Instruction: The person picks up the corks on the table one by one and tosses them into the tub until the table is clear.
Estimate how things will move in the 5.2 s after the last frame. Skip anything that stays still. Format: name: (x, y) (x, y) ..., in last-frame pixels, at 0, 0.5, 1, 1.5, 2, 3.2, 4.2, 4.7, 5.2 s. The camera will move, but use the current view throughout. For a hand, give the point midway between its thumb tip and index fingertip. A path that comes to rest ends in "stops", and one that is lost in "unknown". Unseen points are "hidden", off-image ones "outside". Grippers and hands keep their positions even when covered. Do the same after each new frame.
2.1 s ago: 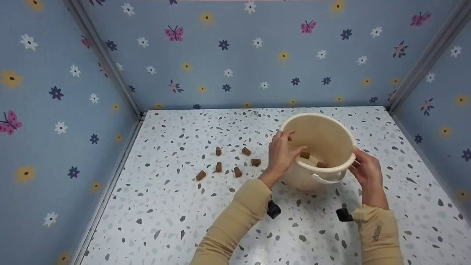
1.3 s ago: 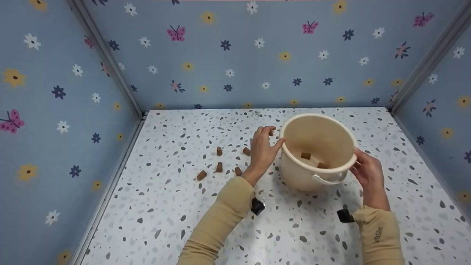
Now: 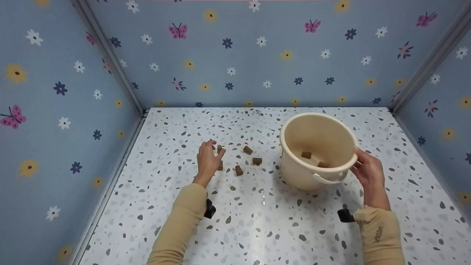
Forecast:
brown cork: (202, 173) (202, 173) (202, 173) (201, 173) (201, 173) (218, 160) (252, 149) (270, 143) (289, 141)
left hand: (216, 142) (205, 154) (199, 165) (197, 169) (197, 170) (213, 158) (246, 147) (265, 140) (284, 139)

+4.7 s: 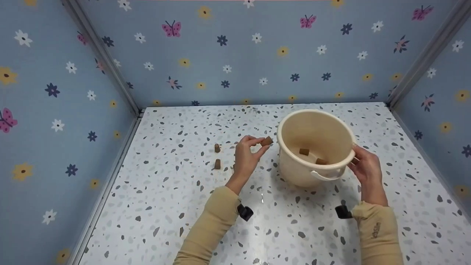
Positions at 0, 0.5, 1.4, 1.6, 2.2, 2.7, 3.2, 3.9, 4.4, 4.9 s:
brown cork: (266, 141) (285, 139) hidden hidden hidden hidden hidden hidden hidden hidden
left hand: (262, 139) (280, 137) (296, 134) (294, 131) (281, 134) (265, 140) (252, 149) (239, 158) (235, 162) (233, 163)

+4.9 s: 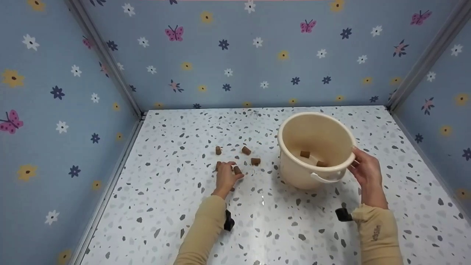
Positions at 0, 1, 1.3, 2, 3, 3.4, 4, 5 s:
brown cork: (237, 170) (237, 170) (237, 170) (241, 165) (262, 157) (274, 155) (291, 150) hidden
left hand: (234, 166) (233, 166) (233, 166) (239, 164) (261, 154) (272, 153) (288, 148) (299, 139)

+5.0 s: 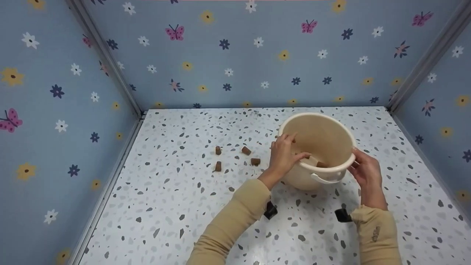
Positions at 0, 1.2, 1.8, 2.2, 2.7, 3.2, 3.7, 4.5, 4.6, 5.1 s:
left hand: (299, 140) (275, 141) (252, 144) (238, 151) (225, 157) (217, 162) stops

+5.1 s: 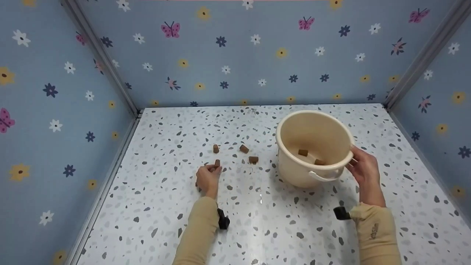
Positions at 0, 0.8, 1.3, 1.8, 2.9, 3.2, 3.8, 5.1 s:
brown cork: (217, 163) (229, 152) (248, 143) (274, 144) hidden hidden hidden hidden
left hand: (214, 163) (225, 151) (243, 144) (268, 144) (296, 142) (291, 138) (265, 129) (220, 136)

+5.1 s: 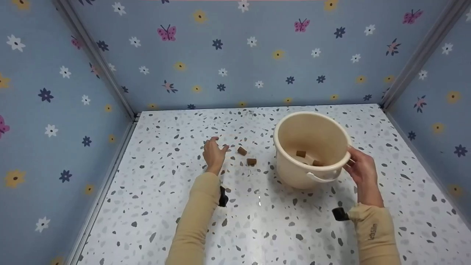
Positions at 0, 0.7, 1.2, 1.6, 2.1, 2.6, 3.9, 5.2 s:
brown cork: (214, 151) (214, 151) (214, 150) (214, 149) (214, 150) (214, 150) (234, 127) (286, 135)
left hand: (218, 138) (210, 143) (207, 144) (209, 145) (208, 145) (209, 145) (231, 123) (281, 131)

